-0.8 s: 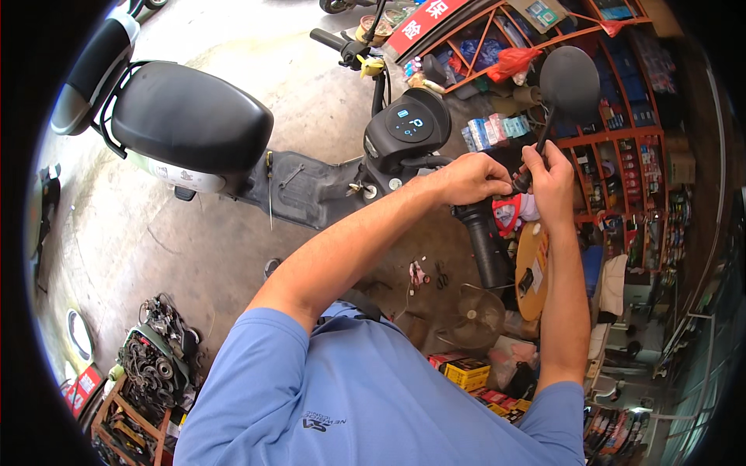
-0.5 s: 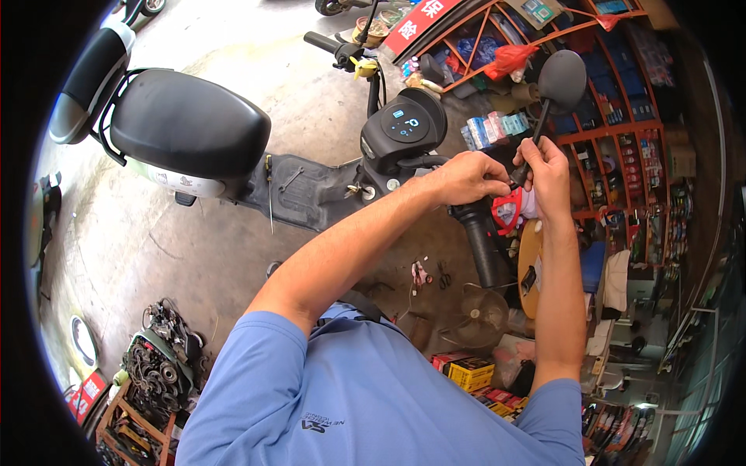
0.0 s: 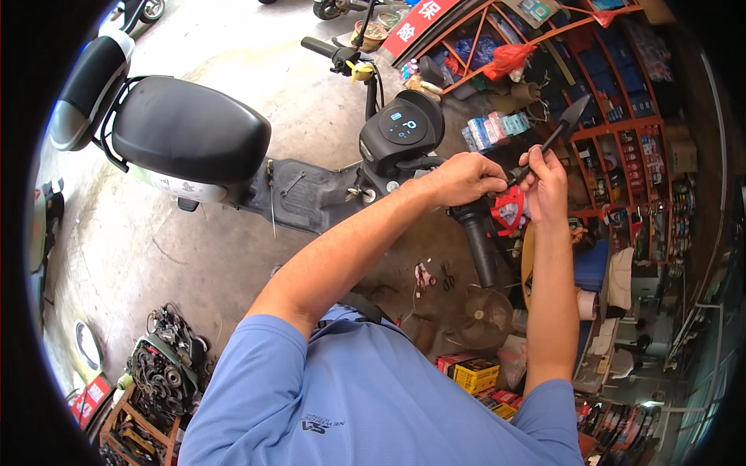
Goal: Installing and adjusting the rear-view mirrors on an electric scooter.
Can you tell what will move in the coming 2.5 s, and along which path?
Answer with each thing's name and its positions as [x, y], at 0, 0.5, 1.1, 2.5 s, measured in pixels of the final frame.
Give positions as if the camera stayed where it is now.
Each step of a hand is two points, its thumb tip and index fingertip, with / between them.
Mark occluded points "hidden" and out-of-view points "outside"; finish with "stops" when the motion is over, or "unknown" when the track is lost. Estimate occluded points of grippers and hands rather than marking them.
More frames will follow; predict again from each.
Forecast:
black round rear-view mirror with stem: [569, 120] [603, 192] [608, 237] [547, 74]
right hand: [537, 148]/[531, 150] [546, 171]/[546, 174] [546, 197]/[543, 189] [513, 139]/[514, 143]

